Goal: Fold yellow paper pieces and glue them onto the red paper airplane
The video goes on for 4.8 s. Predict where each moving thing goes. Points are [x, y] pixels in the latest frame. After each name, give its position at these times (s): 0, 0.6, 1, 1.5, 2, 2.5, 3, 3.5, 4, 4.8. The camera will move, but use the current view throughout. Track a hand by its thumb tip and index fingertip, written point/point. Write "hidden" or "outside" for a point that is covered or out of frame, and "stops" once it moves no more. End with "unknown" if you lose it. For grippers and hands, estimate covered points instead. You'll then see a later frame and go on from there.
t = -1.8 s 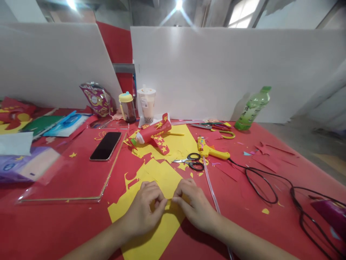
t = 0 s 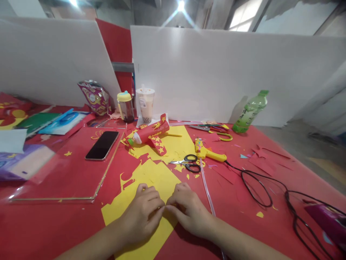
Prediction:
small yellow paper piece: [165, 207] [166, 205] [161, 190] [165, 194] [167, 193] [169, 196] [166, 197] [167, 199] [158, 189] [167, 200]
left hand: [161, 205]/[161, 217] [157, 199]/[155, 212] [154, 191]/[154, 201] [161, 200]/[159, 211] [161, 200]/[164, 204] [163, 195]/[164, 200] [164, 194]/[161, 202] [163, 200]/[166, 208] [155, 183]/[155, 191] [169, 215]/[171, 206]
right hand: [167, 205]/[169, 212] [179, 204]/[178, 212] [173, 197]/[173, 206] [166, 199]/[169, 203] [169, 200]/[170, 204] [168, 199]/[175, 204] [171, 194]/[169, 199] [171, 204]/[172, 209] [175, 196]/[174, 202] [171, 203]/[169, 208]

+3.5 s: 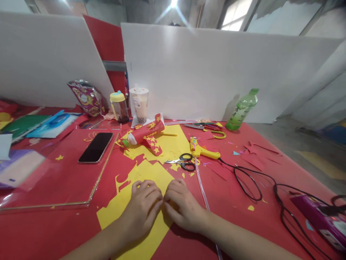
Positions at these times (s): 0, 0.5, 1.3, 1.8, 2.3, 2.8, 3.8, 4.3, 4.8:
small yellow paper piece: [163, 199] [154, 189] [162, 200] [164, 205] [162, 205] [158, 190] [164, 194] [160, 197] [162, 204]
left hand: [159, 200]/[162, 207] [150, 184]/[150, 192] [165, 215]/[166, 206] [158, 203]/[161, 214] [157, 199]/[161, 210] [150, 191]/[156, 190] [158, 204]/[164, 205] [156, 192]/[156, 192] [161, 198]/[158, 210]
right hand: [167, 203]/[167, 208] [171, 195]/[170, 201] [166, 203]/[165, 208] [169, 206]/[167, 214] [169, 204]/[165, 209] [167, 204]/[160, 206] [161, 202]/[165, 195] [164, 196]/[163, 197] [163, 198]/[165, 205]

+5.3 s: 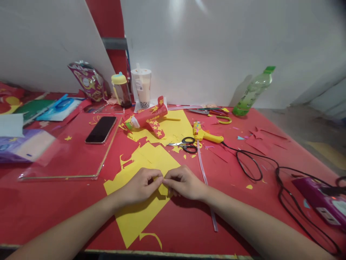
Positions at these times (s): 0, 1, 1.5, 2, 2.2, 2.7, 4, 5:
small yellow paper piece: [163, 183] [162, 167] [162, 166] [162, 166] [160, 163] [153, 157] [162, 158] [162, 159]
left hand: [164, 177]/[158, 188] [163, 165]/[158, 174] [164, 163]/[159, 173] [163, 165]/[161, 174] [163, 164]/[159, 172] [161, 160]/[157, 167] [162, 157]/[157, 166] [160, 159]/[156, 169]
right hand: [163, 180]/[171, 191] [164, 169]/[169, 174] [164, 168]/[169, 174] [165, 168]/[165, 173] [164, 168]/[166, 172] [168, 163]/[166, 167] [164, 158]/[164, 160] [167, 158]/[166, 158]

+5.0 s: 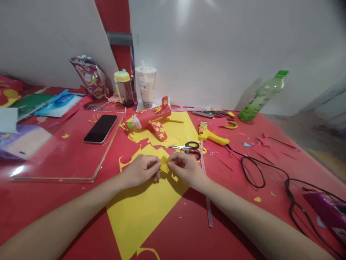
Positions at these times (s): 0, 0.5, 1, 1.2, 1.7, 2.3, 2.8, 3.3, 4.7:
left hand: [162, 165]/[158, 175] [162, 161]/[161, 160] [163, 159]/[157, 157] [163, 159]/[157, 157] [163, 165]/[162, 166] [162, 160]/[162, 168] [161, 168]/[161, 173] [161, 169]/[160, 176] [164, 166]/[160, 179]
right hand: [169, 164]/[168, 163] [169, 164]/[163, 161] [170, 165]/[160, 165] [169, 169]/[159, 169] [165, 166]/[162, 169] [166, 162]/[169, 160] [164, 166]/[168, 162] [164, 167]/[168, 162] [165, 165]/[166, 164]

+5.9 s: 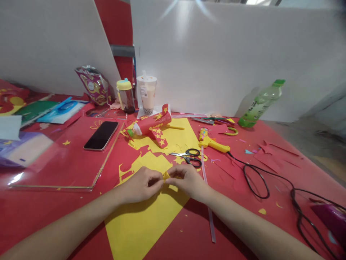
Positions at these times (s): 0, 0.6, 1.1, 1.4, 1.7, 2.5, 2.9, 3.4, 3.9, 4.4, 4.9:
small yellow paper piece: [166, 176] [169, 174] [167, 175] [165, 180] [165, 178] [164, 174] [163, 182] [162, 177] [163, 182] [157, 170] [161, 177]
left hand: [161, 182]/[155, 193] [160, 183]/[162, 187] [164, 180]/[156, 193] [162, 185]/[157, 197] [163, 185]/[157, 197] [162, 175]/[158, 187] [164, 173]/[160, 182] [161, 167]/[155, 182] [162, 175]/[156, 186] [155, 162]/[148, 174] [158, 166]/[155, 179]
right hand: [163, 182]/[165, 179] [164, 179]/[171, 176] [163, 180]/[166, 176] [160, 183]/[169, 180] [162, 182]/[172, 180] [164, 175]/[168, 179] [163, 182]/[171, 191] [163, 175]/[174, 189] [166, 178]/[167, 185] [173, 176]/[173, 182] [167, 176]/[168, 182]

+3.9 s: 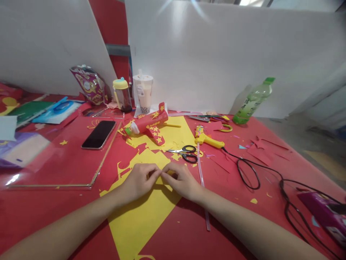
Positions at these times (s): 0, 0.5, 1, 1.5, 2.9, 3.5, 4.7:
small yellow paper piece: [161, 177] [154, 166] [159, 173] [163, 169] [160, 168] [162, 170] [162, 173]
left hand: [159, 171]/[154, 181] [152, 159]/[146, 170] [155, 162]/[153, 175] [162, 171]/[157, 181] [164, 173]/[157, 179] [159, 173]/[156, 179] [160, 172]/[157, 174]
right hand: [163, 174]/[164, 180] [170, 172]/[170, 177] [164, 172]/[165, 177] [166, 168]/[166, 165] [160, 177]/[158, 172] [167, 169]/[163, 168] [168, 172]/[166, 173]

